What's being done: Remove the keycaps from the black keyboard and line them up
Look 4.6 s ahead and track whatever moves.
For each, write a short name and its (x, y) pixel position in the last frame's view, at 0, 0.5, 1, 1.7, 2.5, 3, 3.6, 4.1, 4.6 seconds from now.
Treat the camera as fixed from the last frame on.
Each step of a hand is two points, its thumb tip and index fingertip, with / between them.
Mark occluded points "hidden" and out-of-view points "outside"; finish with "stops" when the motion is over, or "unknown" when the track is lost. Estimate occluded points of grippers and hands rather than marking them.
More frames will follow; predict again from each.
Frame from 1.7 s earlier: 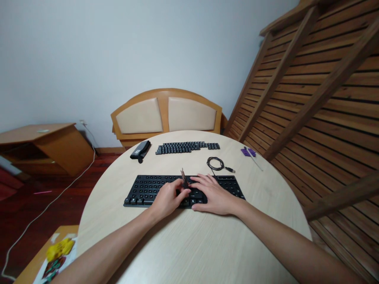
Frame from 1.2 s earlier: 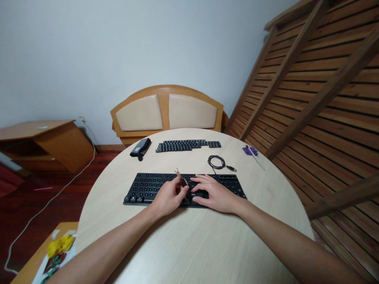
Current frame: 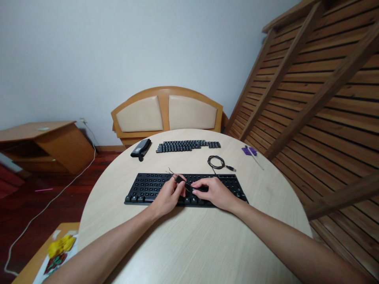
black keyboard: (186, 190) (186, 190) (186, 190) (186, 190) (186, 190) (186, 190) (184, 190) (174, 192) (169, 195)
black wire keycap puller: (179, 180) (178, 179) (181, 181) (181, 181) (181, 180) (181, 180) (185, 175) (187, 183) (189, 183)
black keycap: (194, 189) (193, 186) (198, 161) (196, 150) (194, 149) (198, 149) stops
left hand: (184, 180)/(186, 181) (185, 181)/(185, 180) (186, 182)/(187, 181) (184, 183)/(186, 182) (184, 182)/(186, 182) (184, 182)/(186, 182) (190, 178)/(190, 180) (193, 186)/(196, 186) (194, 188)/(195, 193)
right hand: (194, 191)/(192, 188) (192, 189)/(191, 186) (200, 162)/(198, 161) (198, 151)/(197, 150) (196, 150)/(195, 148) (206, 151)/(203, 150) (200, 197)/(195, 176) (207, 182)/(200, 179) (201, 187)/(194, 182)

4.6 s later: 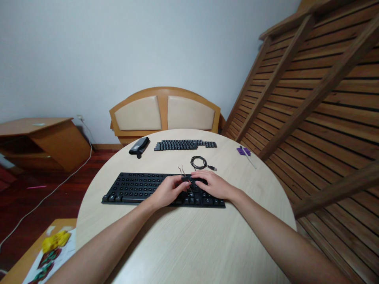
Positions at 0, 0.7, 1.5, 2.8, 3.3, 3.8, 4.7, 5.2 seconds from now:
black wire keycap puller: (185, 178) (189, 186) (188, 179) (181, 174) stops
black keycap: hidden hidden hidden (189, 190) (204, 160) (203, 148) stops
left hand: (190, 183)/(191, 188) (192, 192)/(190, 197) (190, 185)/(188, 192) (186, 177)/(182, 186) stops
right hand: (197, 182)/(190, 178) (195, 186)/(191, 185) (192, 197)/(192, 194) (189, 194)/(187, 188) (205, 162)/(203, 159) (206, 151)/(203, 150) (202, 148)/(201, 146) (202, 152)/(203, 148)

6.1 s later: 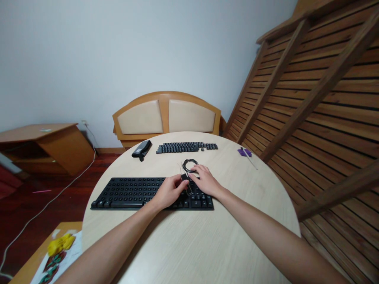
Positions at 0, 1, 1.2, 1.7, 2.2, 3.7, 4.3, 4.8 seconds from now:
black wire keycap puller: (184, 177) (191, 184) (191, 181) (188, 178) stops
black keycap: hidden hidden hidden hidden (192, 190) (210, 169) (212, 156) (209, 149)
left hand: (189, 181)/(187, 187) (193, 189)/(189, 196) (194, 187)/(191, 195) (192, 183)/(191, 191) (190, 181)/(190, 184) (188, 181)/(187, 188) stops
right hand: (190, 174)/(190, 170) (195, 203)/(191, 193) (194, 201)/(194, 196) (193, 200)/(192, 195) (193, 192)/(190, 183) (211, 172)/(207, 168) (213, 158)/(211, 156) (211, 152)/(209, 150)

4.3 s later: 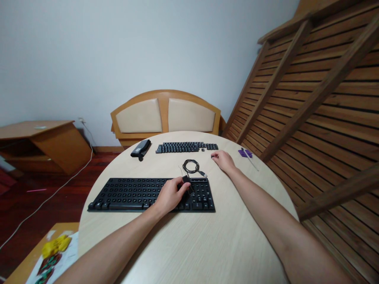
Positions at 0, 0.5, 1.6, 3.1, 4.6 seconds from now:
black wire keycap puller: (186, 179) (186, 179) (187, 179) (195, 192) (192, 183)
black keycap: (213, 156) (209, 149) stops
left hand: (190, 183)/(187, 190) (189, 183)/(188, 190) (190, 183)/(188, 190) (197, 196)/(194, 201) (195, 189)/(193, 196)
right hand: (213, 158)/(211, 156) (211, 152)/(209, 150) (207, 164)/(207, 150) (199, 213)/(195, 196) (197, 202)/(197, 200)

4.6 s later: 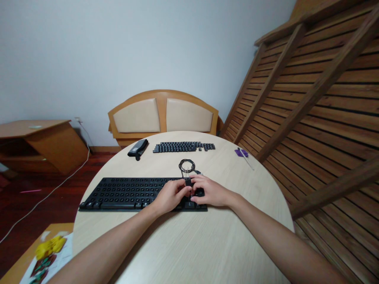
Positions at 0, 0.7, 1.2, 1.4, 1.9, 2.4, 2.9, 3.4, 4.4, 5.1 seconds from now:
black wire keycap puller: (188, 182) (187, 181) (185, 179) (182, 177) (183, 178) stops
black keycap: hidden hidden hidden (190, 189) (189, 190) (190, 191) (208, 168) (211, 164) (209, 148) (209, 149)
left hand: (191, 187)/(189, 195) (190, 185)/(190, 192) (189, 182)/(190, 188) (187, 181)/(185, 187) (188, 182)/(186, 188) stops
right hand: (193, 201)/(193, 198) (192, 198)/(194, 196) (191, 196)/(191, 191) (191, 192)/(189, 186) (190, 194)/(190, 188) (189, 195)/(189, 193) (207, 171)/(205, 167) (212, 166)/(210, 164) (210, 151)/(209, 149) (210, 152)/(210, 147)

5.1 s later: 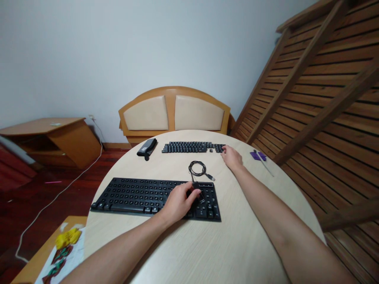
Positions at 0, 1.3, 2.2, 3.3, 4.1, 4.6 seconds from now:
black keyboard: (158, 198) (151, 200) stops
black wire keycap puller: (195, 186) (198, 190) (205, 200) (195, 187) (195, 185) (194, 183)
left hand: (199, 190)/(198, 197) (202, 196)/(199, 201) (205, 205)/(203, 205) (201, 193)/(201, 193) (199, 191)/(197, 193) (198, 190)/(197, 194)
right hand: (222, 153)/(222, 148) (206, 226)/(197, 197) (209, 213)/(200, 202) (206, 201)/(204, 196) (204, 202)/(201, 196) (201, 202)/(199, 198)

